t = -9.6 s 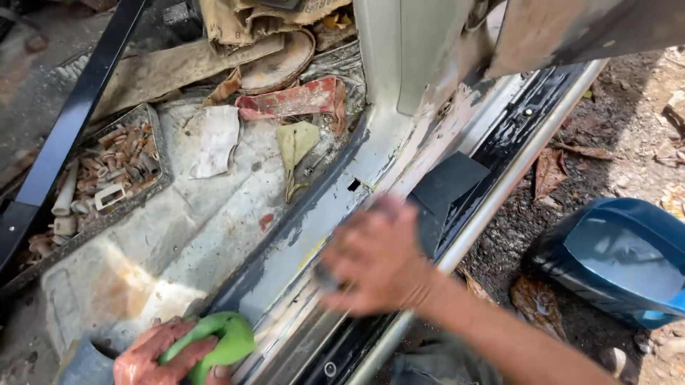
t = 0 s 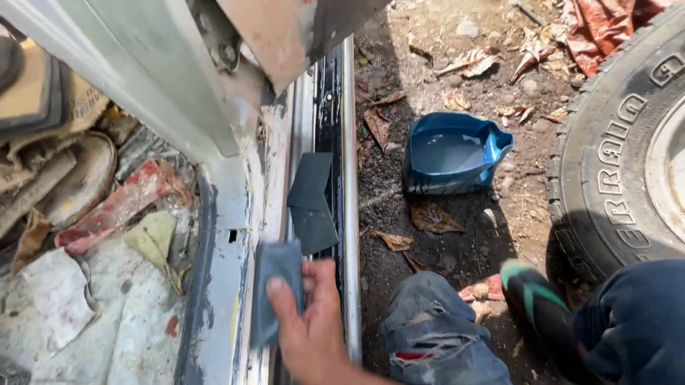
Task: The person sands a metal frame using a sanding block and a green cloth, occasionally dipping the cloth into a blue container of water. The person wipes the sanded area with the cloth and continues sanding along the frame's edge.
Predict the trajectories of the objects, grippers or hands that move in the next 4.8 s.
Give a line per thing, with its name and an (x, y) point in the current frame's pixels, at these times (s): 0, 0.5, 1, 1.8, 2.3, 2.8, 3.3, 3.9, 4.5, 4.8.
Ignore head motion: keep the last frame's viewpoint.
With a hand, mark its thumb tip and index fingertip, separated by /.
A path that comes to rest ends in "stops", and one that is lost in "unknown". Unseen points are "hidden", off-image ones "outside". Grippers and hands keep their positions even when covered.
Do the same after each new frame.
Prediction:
dark grey sanding block: (276, 291) (379, 119) (413, 129) (519, 76) (514, 82) (459, 125) (451, 115) (423, 132) (320, 152) (301, 173)
green cloth: hidden hidden (258, 344) (415, 203) (470, 154) (481, 131) outside (345, 141) (222, 209) (229, 197)
right hand: (267, 285)/(287, 275) (377, 93)/(381, 113) (421, 109)/(417, 124) (525, 45)/(520, 76) (516, 66)/(529, 69) (447, 133)/(443, 134) (455, 98)/(444, 112) (425, 122)/(420, 120) (335, 145)/(334, 127) (314, 171)/(315, 158)

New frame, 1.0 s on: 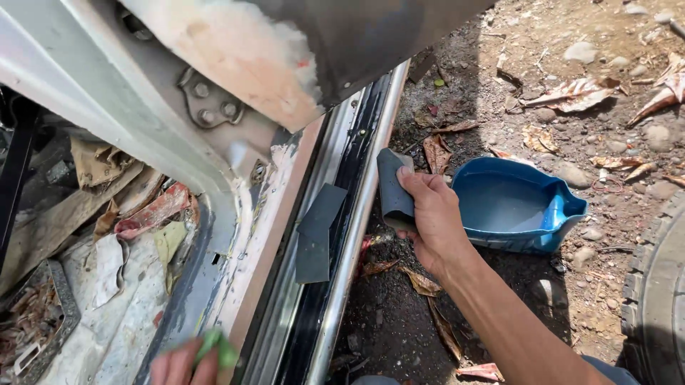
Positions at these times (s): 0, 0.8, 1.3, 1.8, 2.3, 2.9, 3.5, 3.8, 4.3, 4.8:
dark grey sanding block: (397, 189) (504, 161) (544, 152) (505, 177) (475, 171) (431, 187) (310, 192) (294, 207) (285, 221) (275, 235)
green cloth: (215, 349) (415, 257) (508, 213) (509, 195) (204, 24) (319, 192) (187, 238) (199, 227) (208, 230) (196, 226)
left hand: (217, 353)/(217, 339) (482, 209)/(470, 192) (497, 193)/(496, 192) (497, 205)/(503, 193) (211, 47)/(209, 31) (304, 211)/(317, 195) (183, 245)/(162, 225) (246, 237)/(177, 196) (262, 244)/(175, 205) (210, 236)/(180, 202)
right hand: (405, 171)/(406, 184) (512, 129)/(509, 159) (544, 135)/(572, 137) (486, 184)/(484, 183) (479, 154)/(470, 166) (432, 178)/(435, 172) (320, 190)/(335, 168) (304, 207)/(313, 194) (273, 238)/(297, 202) (263, 248)/(278, 211)

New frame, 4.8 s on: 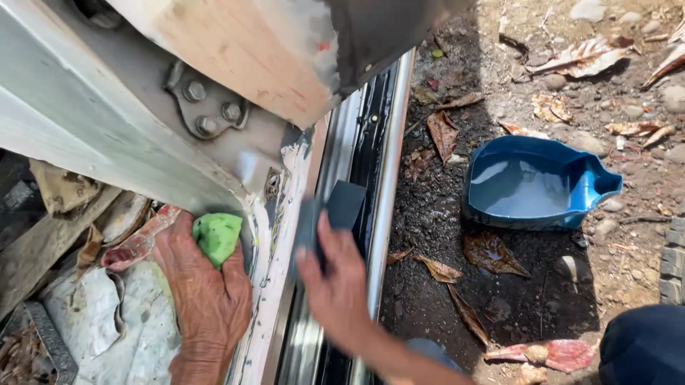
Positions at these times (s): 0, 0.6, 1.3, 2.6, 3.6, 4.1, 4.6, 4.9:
dark grey sanding block: (309, 237) (304, 273) (285, 355) (309, 241) (331, 171) (323, 188) (302, 183) (304, 188)
green cloth: (216, 236) (216, 240) (217, 250) stops
left hand: (233, 245)/(193, 211) (239, 246)/(195, 214) (222, 263)/(195, 218) (226, 256)/(197, 215) (231, 250)/(200, 216) (226, 253)/(195, 216) stops
right hand: (298, 253)/(308, 209) (294, 302)/(300, 249) outside/(278, 352) (296, 256)/(313, 203) (327, 176)/(337, 149) (316, 195)/(339, 163) (285, 189)/(308, 159) (291, 204)/(311, 171)

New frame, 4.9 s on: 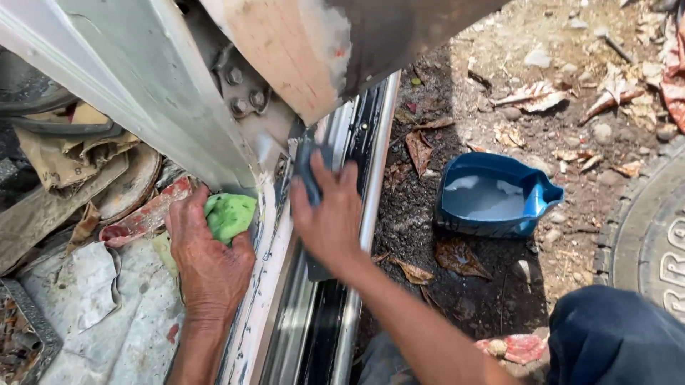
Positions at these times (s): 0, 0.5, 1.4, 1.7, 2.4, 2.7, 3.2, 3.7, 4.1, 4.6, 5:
dark grey sanding block: (309, 171) (302, 200) (306, 180) (301, 207) (271, 304) (267, 325) (297, 229) (255, 342) (248, 377) (225, 349) (267, 280)
green cloth: (229, 216) (231, 214) (232, 215) (232, 216) (231, 213) (233, 212) (234, 211) (232, 203) (222, 205) (231, 198) (232, 198)
left hand: (235, 226)/(207, 187) (232, 227)/(210, 183) (236, 227)/(213, 184) (233, 231)/(209, 187) (232, 231)/(209, 185) (234, 227)/(208, 182) (239, 226)/(214, 182) (232, 218)/(209, 180) (233, 213)/(203, 179) (239, 213)/(211, 177) (234, 218)/(214, 179)
right hand: (298, 183)/(317, 157) (279, 209)/(301, 179) (287, 195)/(314, 159) (283, 221)/(315, 179) (251, 330)/(274, 280) (245, 351)/(273, 297) (277, 249)/(304, 197) (232, 368)/(258, 314) outside/(252, 347) (263, 372)/(209, 382) (295, 262)/(243, 284)

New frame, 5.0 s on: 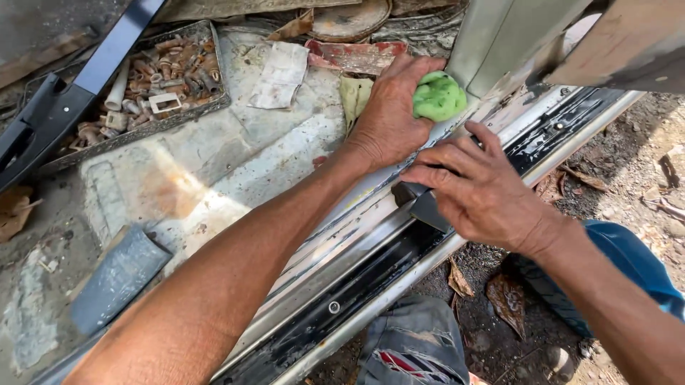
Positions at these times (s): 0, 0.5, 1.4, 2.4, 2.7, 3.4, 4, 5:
dark grey sanding block: (417, 187) (425, 185) (473, 152) (479, 175) (508, 158) (465, 164) (481, 150) (494, 137)
green cloth: (439, 96) (437, 94) (434, 94) (431, 104) (432, 103) (421, 104) (414, 107) (415, 105)
left hand: (421, 115)/(444, 67) (432, 112)/(443, 67) (420, 112)/(445, 65) (431, 120)/(448, 72) (432, 118)/(448, 71) (424, 126)/(437, 73) (422, 128)/(431, 80) (422, 122)/(430, 76)
right hand: (447, 191)/(404, 174) (402, 204)/(407, 182) (450, 168)/(459, 138) (450, 179)/(452, 169) (499, 154)/(511, 140) (486, 155)/(482, 164) (506, 129)/(510, 154) (512, 122)/(504, 137)

